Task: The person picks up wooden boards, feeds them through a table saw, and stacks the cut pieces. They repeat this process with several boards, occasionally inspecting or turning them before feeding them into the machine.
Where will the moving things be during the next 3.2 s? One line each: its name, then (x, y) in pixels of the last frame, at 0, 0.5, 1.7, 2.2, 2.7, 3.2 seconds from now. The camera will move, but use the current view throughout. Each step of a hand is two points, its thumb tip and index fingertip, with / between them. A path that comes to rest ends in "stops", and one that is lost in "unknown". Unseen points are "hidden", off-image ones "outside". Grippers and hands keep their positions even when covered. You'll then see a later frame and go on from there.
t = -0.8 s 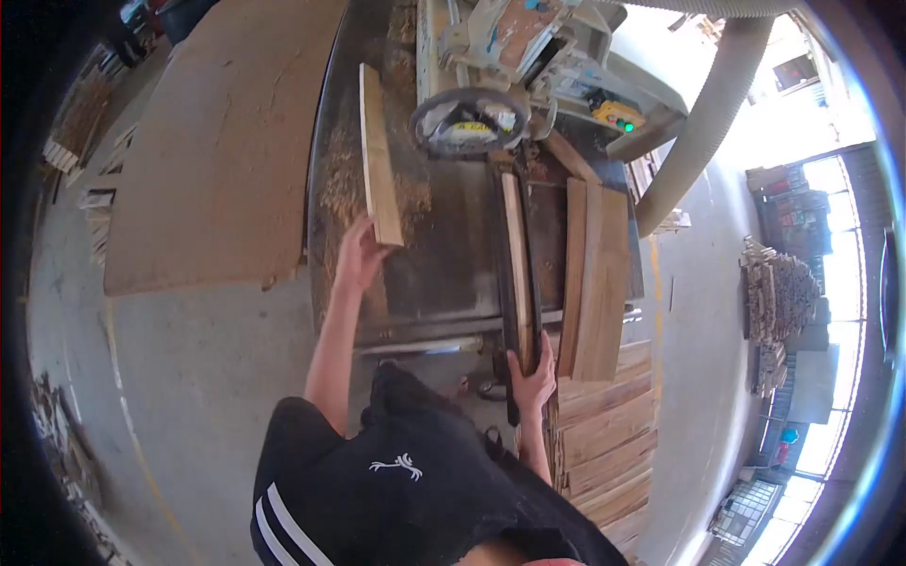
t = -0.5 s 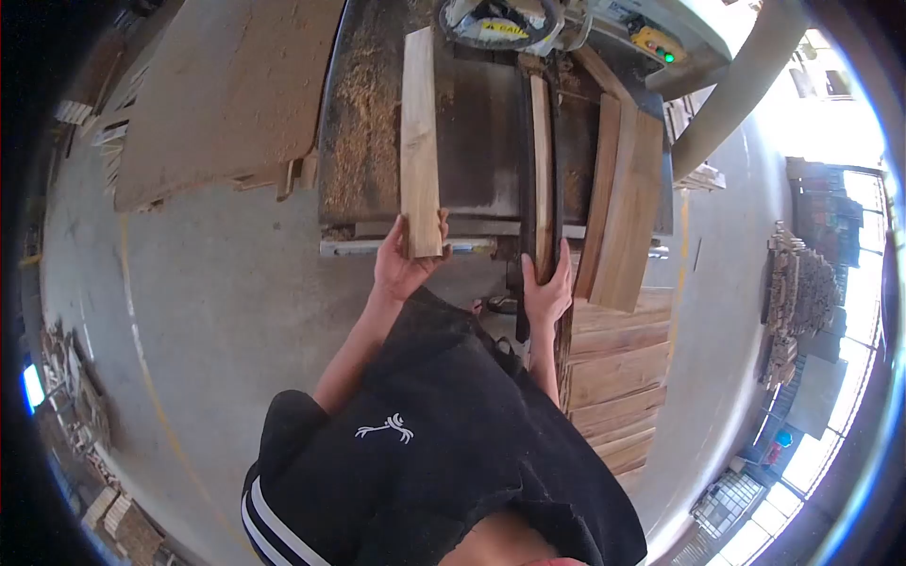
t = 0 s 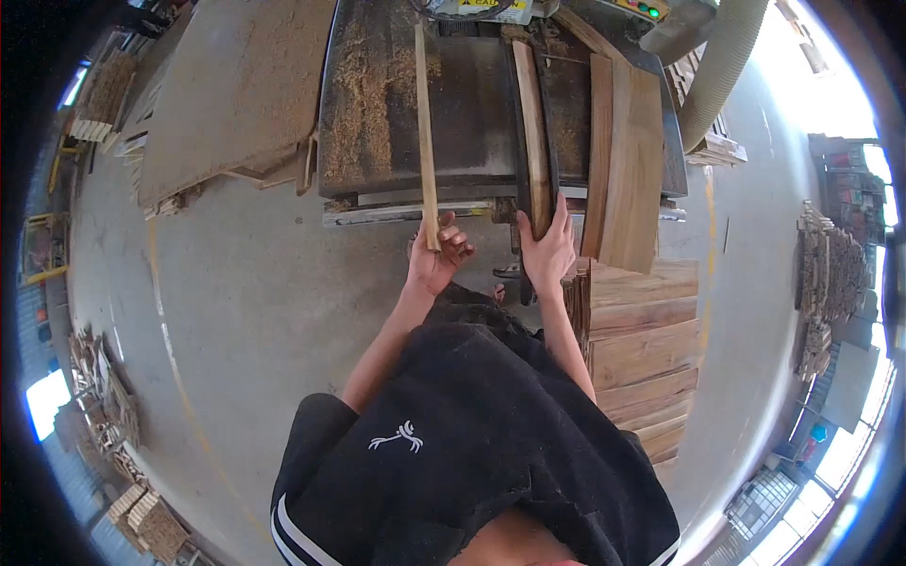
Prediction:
light brown wooden board: (426, 137) (457, 146) (500, 96) (498, 63) (494, 40) (486, 52)
left hand: (425, 216)/(452, 216) (469, 251)/(437, 211) (502, 202)/(492, 130) (502, 148)/(492, 84) (500, 117)/(482, 65) (479, 115)/(461, 98)

